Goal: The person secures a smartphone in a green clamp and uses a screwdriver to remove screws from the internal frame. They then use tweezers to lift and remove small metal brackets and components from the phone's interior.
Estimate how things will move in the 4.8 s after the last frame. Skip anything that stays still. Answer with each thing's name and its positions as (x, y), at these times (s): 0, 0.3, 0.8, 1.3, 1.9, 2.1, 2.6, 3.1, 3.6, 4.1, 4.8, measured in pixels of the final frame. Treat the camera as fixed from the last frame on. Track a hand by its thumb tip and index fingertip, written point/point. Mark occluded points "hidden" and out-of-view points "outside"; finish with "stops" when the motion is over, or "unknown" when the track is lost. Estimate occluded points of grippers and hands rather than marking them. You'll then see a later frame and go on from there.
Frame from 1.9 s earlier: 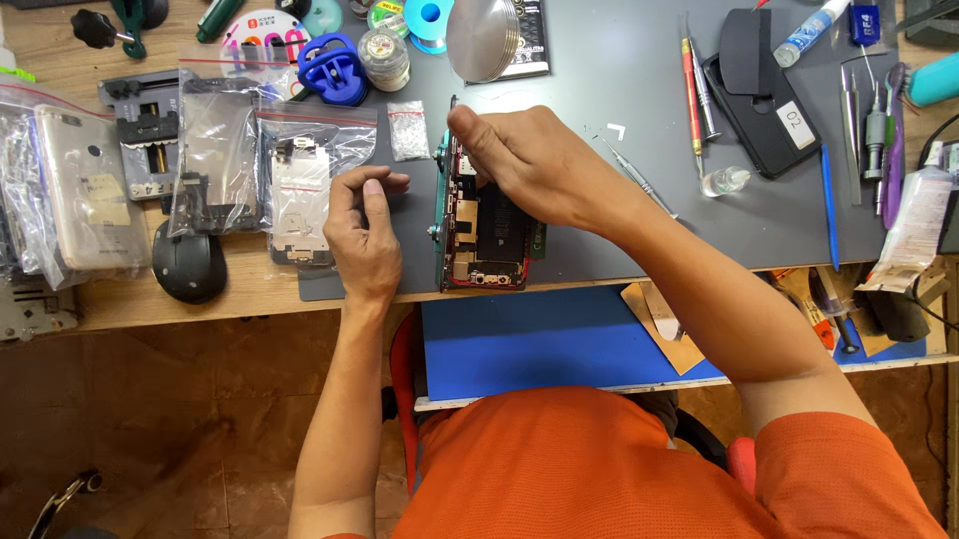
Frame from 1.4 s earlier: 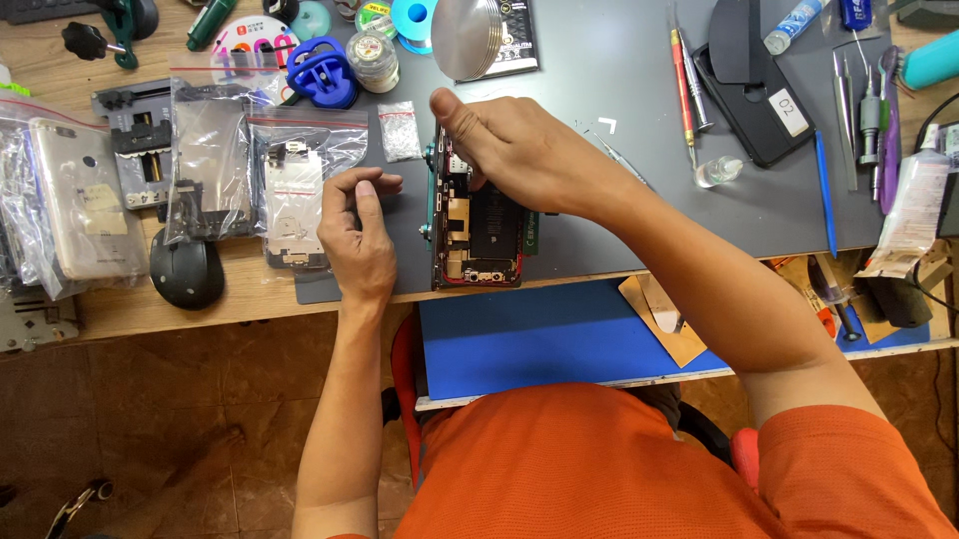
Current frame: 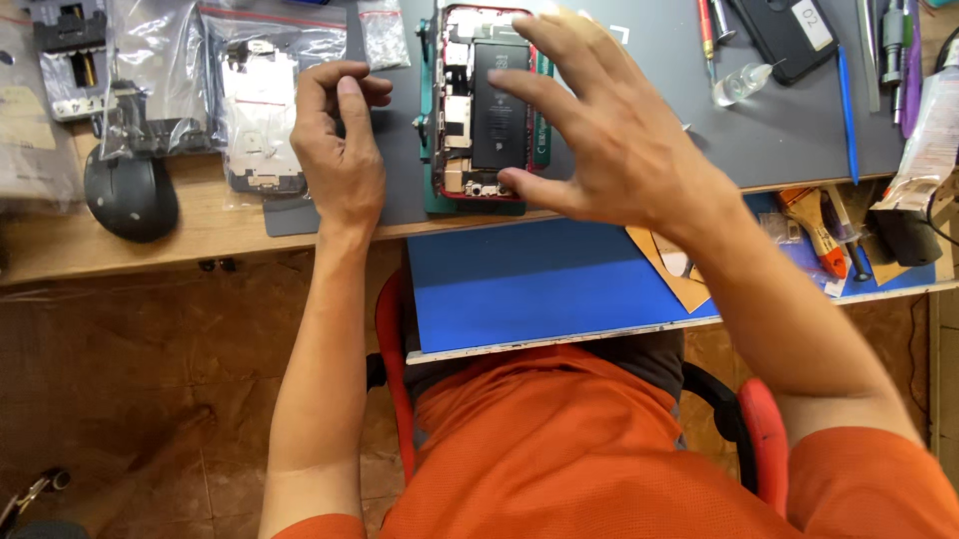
metal tweezers: (654, 68) (654, 68) (654, 68) (654, 68) (657, 84) (664, 77) (674, 70) (690, 72) (690, 58) (687, 54) (690, 64)
right hand: (501, 167)/(497, 75) (493, 173)/(471, 42) (492, 173)/(471, 42) (641, 84)/(654, 67) (640, 104)/(652, 97) (635, 104)/(651, 87) (648, 96)/(656, 86) (658, 91)/(661, 81) (675, 84)/(661, 92) (663, 87)/(663, 84) (660, 88)/(670, 82)

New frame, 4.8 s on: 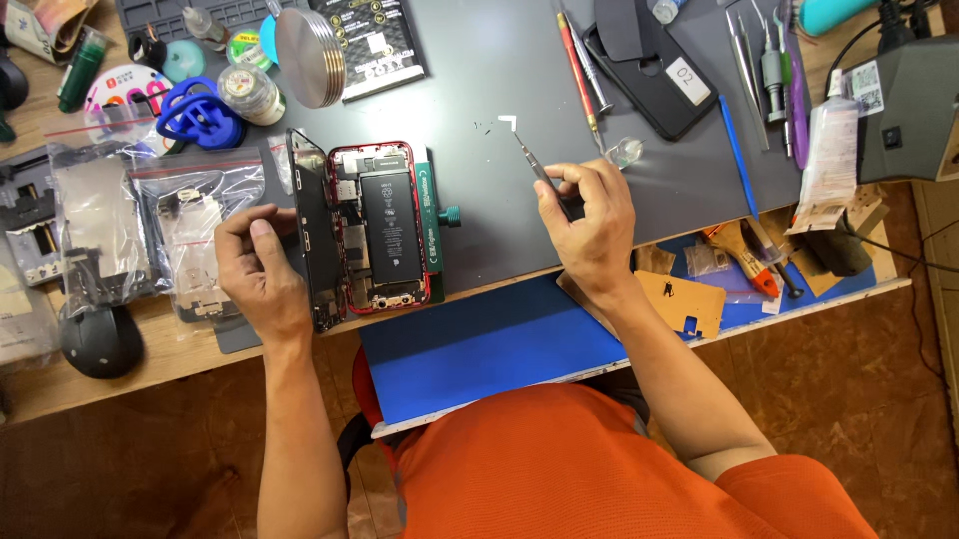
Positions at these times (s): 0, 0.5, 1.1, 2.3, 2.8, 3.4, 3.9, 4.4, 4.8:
metal tweezers: (544, 177) (540, 177) (552, 176) (365, 231) (356, 236) hidden hidden hidden hidden
right hand: (541, 180)/(548, 175) (539, 180)/(547, 173) (551, 180)/(551, 170) (368, 223)/(378, 207) (363, 222)/(380, 217) (352, 221)/(396, 226) (380, 230)/(367, 227) (386, 226)/(363, 228) (405, 211)/(373, 227)

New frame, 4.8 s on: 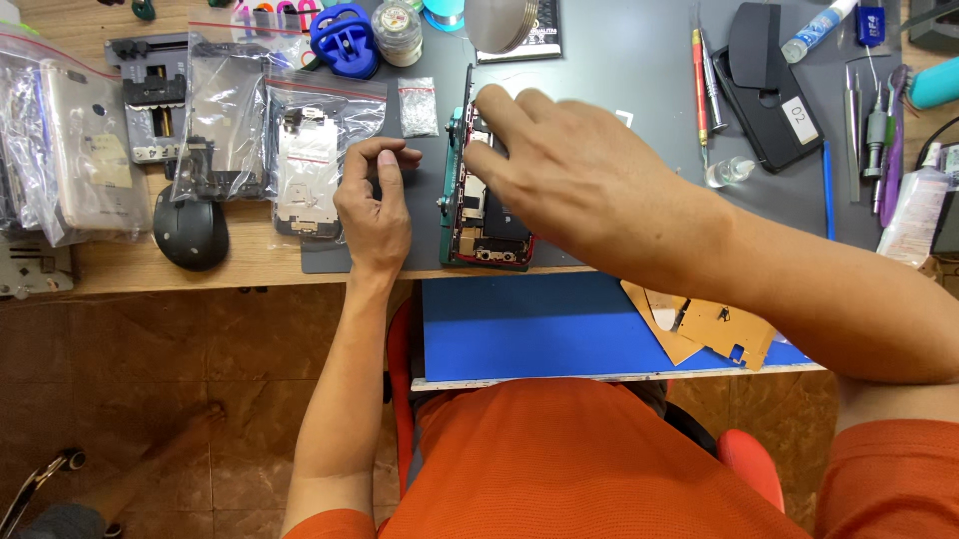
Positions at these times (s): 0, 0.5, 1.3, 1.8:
right hand: (553, 165)/(521, 172) (558, 152)/(547, 145) (641, 171)/(625, 131) (639, 188)/(618, 135)

